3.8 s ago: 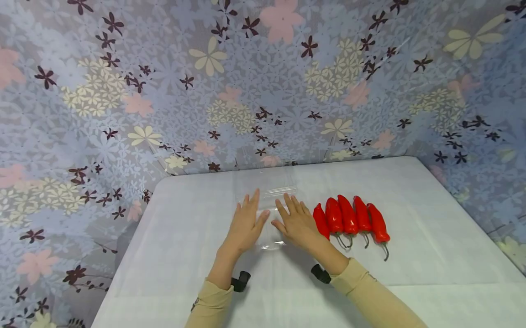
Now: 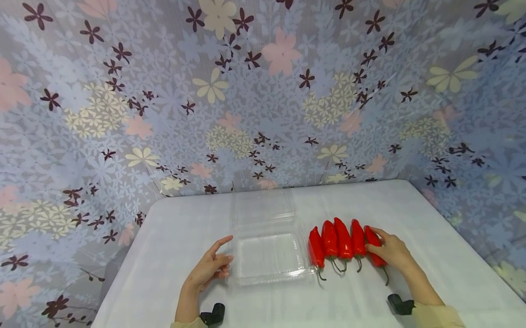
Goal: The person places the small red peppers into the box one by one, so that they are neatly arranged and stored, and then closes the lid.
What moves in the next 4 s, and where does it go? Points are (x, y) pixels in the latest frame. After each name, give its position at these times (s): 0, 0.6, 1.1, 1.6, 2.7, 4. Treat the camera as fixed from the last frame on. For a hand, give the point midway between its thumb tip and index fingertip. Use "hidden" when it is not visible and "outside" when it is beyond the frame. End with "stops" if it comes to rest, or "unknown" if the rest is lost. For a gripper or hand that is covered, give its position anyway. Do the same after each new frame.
small red pepper: (375, 247) (366, 209) (294, 211) (266, 260) (266, 270) (266, 270)
right hand: (375, 236) (368, 199) (297, 205) (268, 259) (270, 245) (359, 230)

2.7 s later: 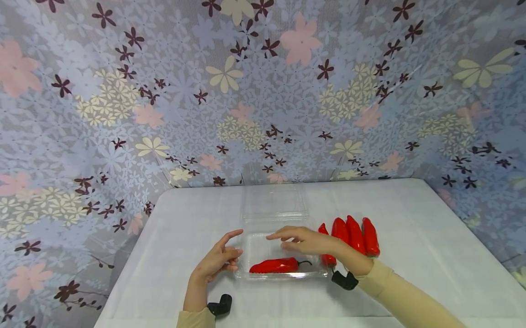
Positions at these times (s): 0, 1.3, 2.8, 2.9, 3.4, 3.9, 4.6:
small red pepper: (371, 237) (370, 239) (346, 199) (336, 198) (291, 211) (273, 242) (273, 254)
right hand: (281, 241) (372, 229) (349, 193) (339, 192) (297, 208) (279, 243) (280, 255)

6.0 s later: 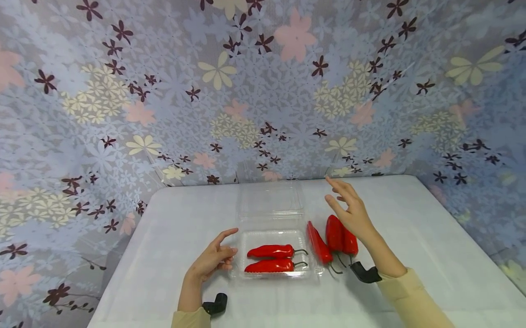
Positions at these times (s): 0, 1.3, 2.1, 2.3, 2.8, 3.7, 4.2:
small red pepper: (349, 241) (349, 241) (351, 222) (351, 214) (327, 195) (279, 209) (273, 225)
right hand: (331, 189) (354, 223) (357, 212) (357, 203) (334, 185) (287, 204) (281, 222)

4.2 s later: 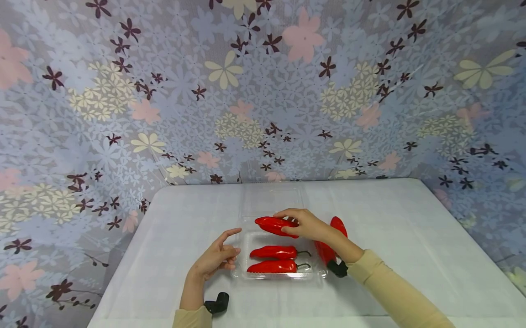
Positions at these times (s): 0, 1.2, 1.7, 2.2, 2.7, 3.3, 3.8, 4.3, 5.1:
small red pepper: (277, 226) (272, 239) stops
small red pepper: (339, 230) (339, 230) (339, 230) (339, 230) (342, 235) (340, 234) (332, 205) (288, 216) (274, 255)
right hand: (285, 223) (280, 236) (295, 207) (341, 213) (342, 234) (342, 232) (333, 203) (295, 217) (282, 254)

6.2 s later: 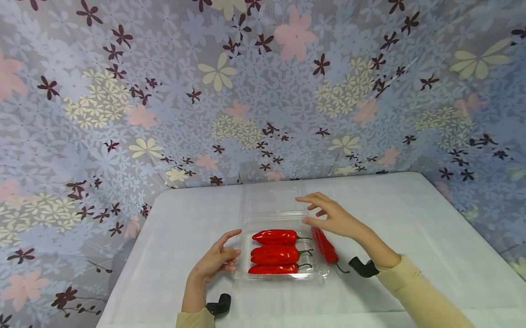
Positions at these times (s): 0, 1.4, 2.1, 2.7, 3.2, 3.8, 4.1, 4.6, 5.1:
small red pepper: (325, 245) (322, 244) (324, 206) (275, 228) (273, 237) (285, 235) stops
clear plastic box with hinged lid: (276, 241) (276, 241) (276, 241) (276, 241) (276, 241) (276, 241) (276, 241) (276, 241) (290, 237)
left hand: (247, 241) (246, 241) (245, 240) (245, 240) (247, 240) (251, 230) (246, 215) (255, 219) (254, 217)
right hand: (306, 209) (324, 239) (327, 201) (281, 226) (281, 235) (301, 214) (327, 201) (326, 213) (324, 211)

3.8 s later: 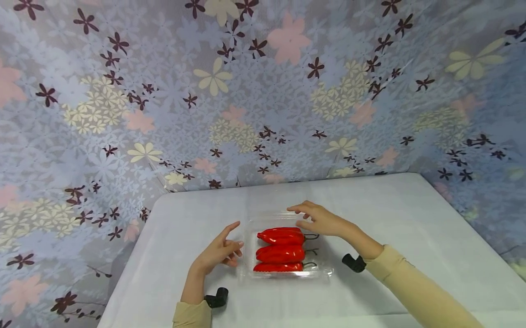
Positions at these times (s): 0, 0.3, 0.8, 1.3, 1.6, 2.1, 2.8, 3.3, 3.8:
clear plastic box with hinged lid: (282, 240) (282, 240) (282, 240) (284, 240) (285, 239) (288, 236) (288, 244) stops
left hand: (249, 233) (244, 218) (253, 221) (252, 219) (252, 219) (252, 221) (251, 227) (251, 234) (253, 256)
right hand: (298, 216) (325, 203) (324, 215) (322, 213) (322, 212) (323, 212) (327, 216) (330, 225) (335, 252)

